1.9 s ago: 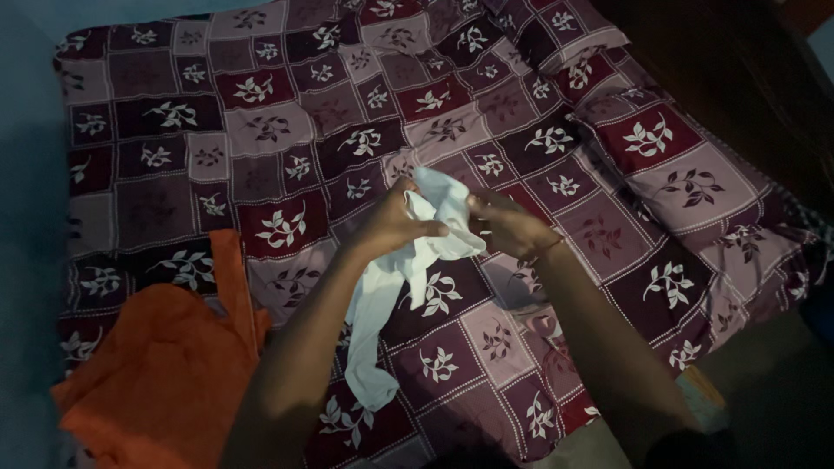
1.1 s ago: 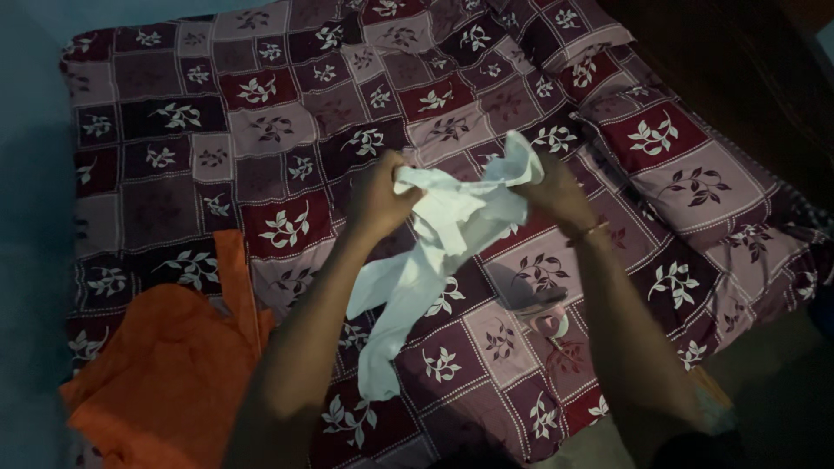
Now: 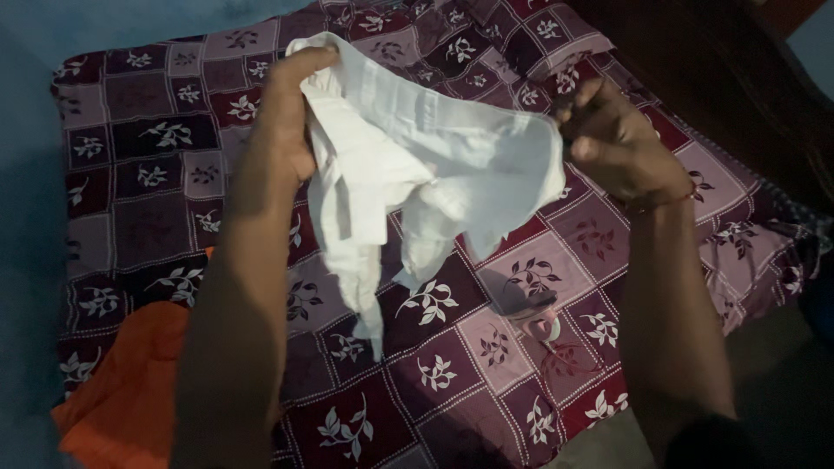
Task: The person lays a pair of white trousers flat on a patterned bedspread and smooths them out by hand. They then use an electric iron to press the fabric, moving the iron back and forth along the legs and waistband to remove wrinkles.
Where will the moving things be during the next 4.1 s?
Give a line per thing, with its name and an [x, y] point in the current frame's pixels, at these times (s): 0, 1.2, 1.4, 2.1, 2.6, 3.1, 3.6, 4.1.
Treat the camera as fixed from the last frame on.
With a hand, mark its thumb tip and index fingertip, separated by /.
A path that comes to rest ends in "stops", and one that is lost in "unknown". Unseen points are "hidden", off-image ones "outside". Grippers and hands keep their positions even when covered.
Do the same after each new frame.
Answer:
white trousers: [414, 176] [427, 189] [446, 184] [443, 181] [438, 166] [477, 146] [446, 214] [425, 225]
left hand: [328, 52]/[354, 58] [350, 106]/[382, 126] [364, 139]/[386, 135] [381, 114]/[358, 110] [373, 93]/[382, 95] [384, 83]/[365, 63] [361, 114]/[359, 105] [385, 136]/[359, 119]
right hand: [577, 149]/[564, 103] [511, 173]/[516, 154] [554, 141]/[552, 122] [561, 112]/[559, 92] [570, 124]/[554, 101] [632, 101]/[650, 90] [578, 138]/[577, 149] [488, 155]/[506, 145]

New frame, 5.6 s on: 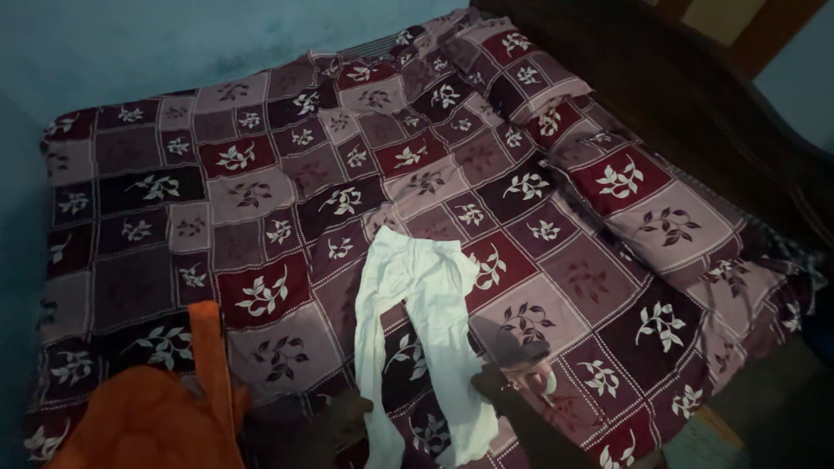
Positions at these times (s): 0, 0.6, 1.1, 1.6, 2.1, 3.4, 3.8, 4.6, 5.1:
white trousers: [417, 302] [416, 300] [414, 311] [416, 307] [416, 307] [408, 305] [413, 310] [421, 318] [428, 323]
left hand: [373, 378]/[353, 366] [381, 368]/[360, 357] [382, 361]/[362, 354] [377, 358]/[360, 354] [369, 350]/[358, 341] [364, 329]/[363, 336] [368, 334]/[370, 337] [393, 379]/[396, 389] [396, 372]/[407, 383]
right hand: [461, 373]/[471, 368] [453, 359]/[461, 348] [448, 359]/[453, 351] [444, 356]/[455, 345] [403, 361]/[405, 351] [384, 352]/[384, 363] [392, 341]/[395, 355] [413, 359]/[412, 361] [422, 371]/[425, 369]

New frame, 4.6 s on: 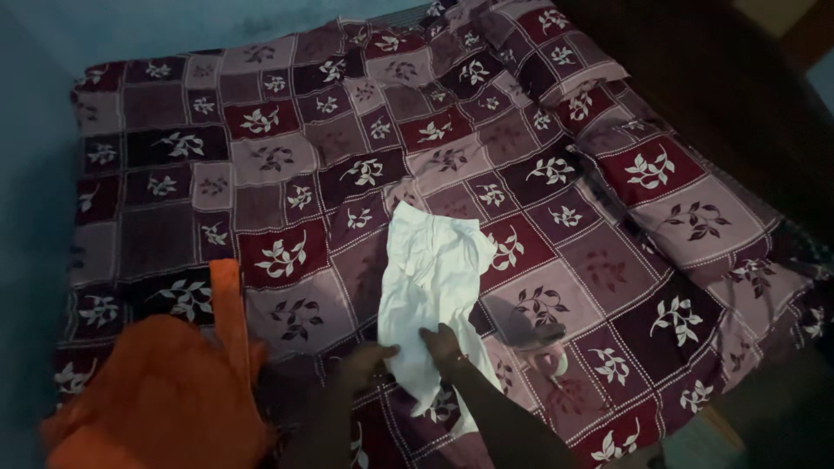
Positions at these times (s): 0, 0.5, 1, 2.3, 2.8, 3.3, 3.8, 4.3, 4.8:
white trousers: [430, 289] [437, 293] [431, 295] [429, 295] [436, 294] [443, 295] [434, 296] [425, 281] [420, 275]
left hand: [400, 344]/[402, 354] [404, 336]/[413, 348] [392, 346]/[403, 353] [400, 386]/[410, 379] [403, 354]/[408, 373] [418, 341]/[424, 340] [403, 340]/[402, 338] [397, 345]/[376, 335] [458, 331]/[454, 355]
right hand: [421, 327]/[419, 330] [428, 338]/[431, 337] [421, 373]/[421, 380] [416, 367]/[415, 380] [423, 395]/[420, 378] [434, 356]/[426, 340] [434, 367]/[432, 354] [469, 337]/[502, 328] [461, 334]/[456, 339]

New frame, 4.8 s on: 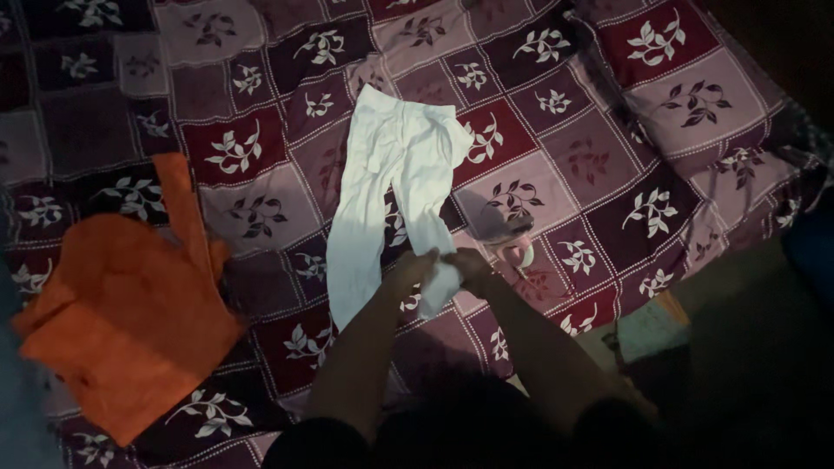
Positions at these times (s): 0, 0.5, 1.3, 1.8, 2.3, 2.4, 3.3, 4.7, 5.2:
white trousers: [397, 189] [396, 182] [398, 188] [403, 198] [397, 197] [396, 197] [392, 191] [401, 200] [403, 206]
left hand: [439, 249]/[434, 273] [415, 216]/[418, 223] [418, 242]/[424, 243] [414, 305]/[410, 306] [417, 286]/[404, 301] [412, 271]/[403, 282] [401, 192]/[387, 198] [370, 229]/[362, 223] [342, 215]/[327, 210]
right hand: [442, 252]/[437, 256] [434, 247]/[426, 258] [436, 242]/[437, 247] [459, 336]/[460, 333] [437, 284]/[448, 279] [435, 275]/[448, 269] [425, 214]/[429, 216] [380, 219]/[382, 224] [391, 229]/[391, 238]

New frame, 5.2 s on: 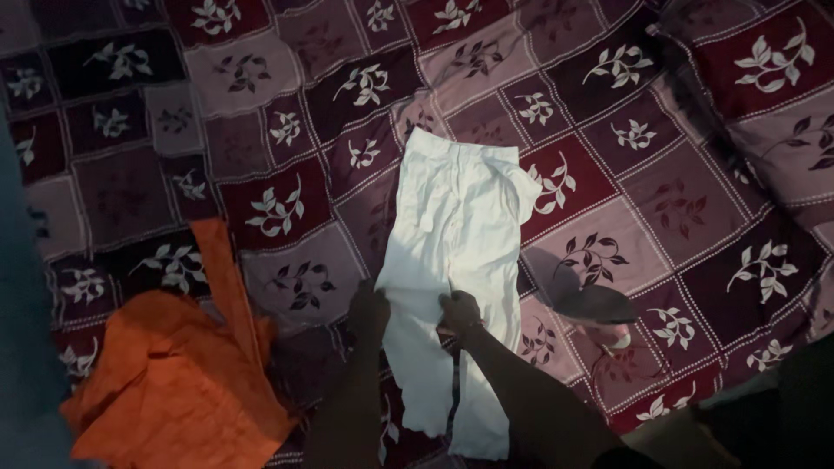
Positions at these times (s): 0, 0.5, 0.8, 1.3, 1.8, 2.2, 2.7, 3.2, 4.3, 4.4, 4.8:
left hand: [387, 286]/[371, 279] [391, 333]/[386, 338] [410, 382]/[416, 376] [399, 352]/[393, 356] [403, 380]/[406, 365] [402, 348]/[391, 343] [409, 358]/[395, 357] [403, 366]/[398, 363] [409, 376]/[400, 365] [410, 375]/[402, 364] [403, 367]/[398, 357]
right hand: [442, 297]/[441, 306] [432, 327]/[428, 329] [424, 361]/[423, 360] [417, 378]/[417, 390] [438, 342]/[435, 347] [408, 385]/[420, 352] [439, 363]/[442, 350] [435, 379]/[439, 364] [439, 385]/[423, 377] [427, 396]/[429, 382] [446, 371]/[441, 357]

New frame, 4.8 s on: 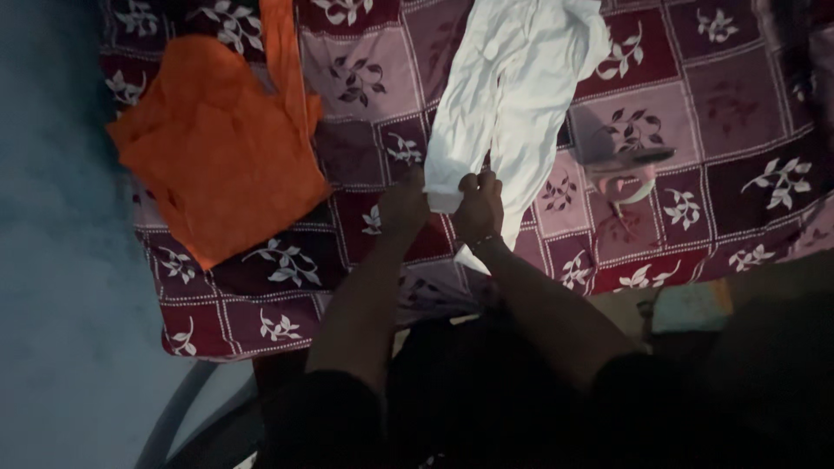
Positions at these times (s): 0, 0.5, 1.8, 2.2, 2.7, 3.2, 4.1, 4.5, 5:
white trousers: [503, 98] [500, 105] [502, 85] [503, 92] [507, 107] [507, 111] [507, 100] [499, 104] [505, 63]
left hand: [421, 192]/[418, 181] [416, 257]/[404, 235] [490, 114]/[501, 69] [517, 58]/[513, 54] [573, 17]/[548, 29] [557, 34]/[550, 42] [551, 17]/[540, 26] [530, 28]/[522, 34] outside
right hand: [463, 201]/[463, 186] [431, 260]/[438, 252] [557, 34]/[583, 23] [562, 41]/[564, 42] [588, 36]/[589, 43] [582, 27]/[579, 33] [572, 21]/[575, 30] [573, 44]/[584, 48] outside

